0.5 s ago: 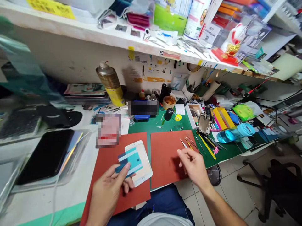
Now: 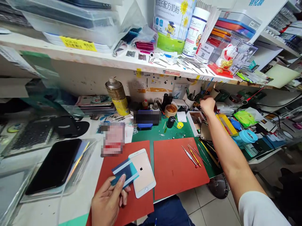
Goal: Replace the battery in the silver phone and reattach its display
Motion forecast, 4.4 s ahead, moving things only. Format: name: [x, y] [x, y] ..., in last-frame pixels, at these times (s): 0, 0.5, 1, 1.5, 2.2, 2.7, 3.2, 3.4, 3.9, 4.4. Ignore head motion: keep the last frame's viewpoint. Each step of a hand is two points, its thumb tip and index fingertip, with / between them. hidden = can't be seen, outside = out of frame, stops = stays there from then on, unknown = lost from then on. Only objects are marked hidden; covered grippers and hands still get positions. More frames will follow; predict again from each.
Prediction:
blue adhesive strip sheet with white bands: [125, 173] [131, 172] [145, 181] [155, 183] [149, 189] [152, 186] [154, 184] [155, 182] [155, 181] [159, 184]
black-handled scissors: hidden [209, 97] [180, 183] [173, 177] outside [162, 222] [163, 219] [164, 218] [165, 215] [166, 209]
left hand: [125, 177]/[122, 180] [126, 175]/[126, 180] [138, 184]/[137, 191] [149, 194]/[149, 203] [144, 197]/[146, 205] [146, 195]/[150, 200] [149, 193]/[151, 199] [150, 192]/[152, 199] [151, 190]/[152, 199] [155, 191]/[154, 204]

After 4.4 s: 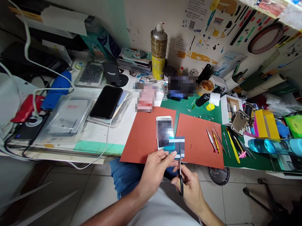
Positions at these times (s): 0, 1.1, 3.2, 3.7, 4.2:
blue adhesive strip sheet with white bands: [176, 148] [184, 140] [152, 128] [146, 131] [146, 131]
black-handled scissors: [180, 168] [195, 153] [196, 145] stops
left hand: [179, 151]/[174, 160] [187, 144]/[184, 154] [155, 132]/[149, 138] [146, 136]/[144, 143] [146, 137]/[143, 146]
right hand: [170, 180]/[172, 177] [186, 158]/[187, 158] unknown

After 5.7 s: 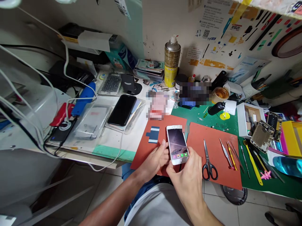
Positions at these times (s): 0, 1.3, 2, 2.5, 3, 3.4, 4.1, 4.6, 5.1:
silver phone with white front: [177, 145] [172, 141] stops
left hand: [167, 140]/[176, 146] [165, 133]/[177, 136] [166, 134]/[180, 139] [165, 135]/[181, 142] [165, 136]/[180, 140] [165, 136]/[177, 138] [166, 136]/[178, 137] [166, 136]/[178, 139] [165, 136]/[176, 137]
right hand: [174, 159]/[186, 146] [174, 166]/[171, 158] [176, 169]/[175, 159] [176, 170]/[172, 167] [170, 170]/[166, 161] [174, 166]/[172, 158] [170, 166]/[168, 158] [169, 168]/[166, 159] [172, 158]/[176, 149]

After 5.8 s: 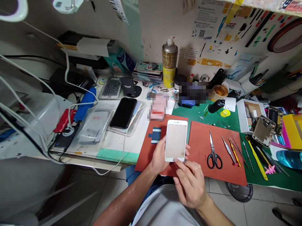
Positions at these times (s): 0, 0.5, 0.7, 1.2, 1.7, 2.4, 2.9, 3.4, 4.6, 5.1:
left hand: [168, 135]/[186, 140] [167, 134]/[186, 140] [168, 135]/[185, 140] [168, 135]/[184, 139] [168, 135]/[184, 140] [168, 135]/[184, 140] [168, 136]/[179, 136] stops
right hand: [179, 177]/[174, 172] [182, 179]/[179, 170] [183, 176]/[181, 167] [178, 176]/[176, 164] [177, 171]/[176, 167] [174, 175]/[172, 167] [175, 165]/[175, 156] [174, 166]/[173, 158] [176, 166]/[175, 158] unknown

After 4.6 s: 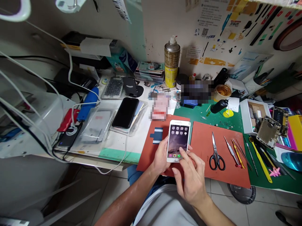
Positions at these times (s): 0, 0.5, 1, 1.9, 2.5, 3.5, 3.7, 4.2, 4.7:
silver phone with white front: [178, 142] [179, 142] [179, 142] [177, 145] [178, 145] [179, 146] [179, 146] [181, 147] [180, 149]
left hand: [171, 136]/[183, 137] [171, 135]/[183, 137] [170, 135]/[183, 136] [168, 135]/[187, 139] [169, 135]/[189, 139] [169, 133]/[186, 130] [169, 133]/[183, 127] [169, 132]/[178, 122] [171, 130]/[176, 120]

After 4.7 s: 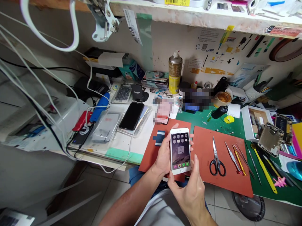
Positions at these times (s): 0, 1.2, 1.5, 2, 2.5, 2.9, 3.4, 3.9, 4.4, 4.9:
silver phone with white front: [180, 151] [181, 155] [181, 155] [183, 156] stops
left hand: [172, 132]/[177, 123] [168, 135]/[175, 128] [168, 136]/[175, 128] [169, 137]/[177, 129] [169, 139]/[179, 130] stops
right hand: [173, 170]/[196, 156] [178, 177]/[203, 157] [177, 177]/[203, 159] [178, 178]/[204, 159] [178, 181]/[204, 159] [178, 181]/[204, 159] stops

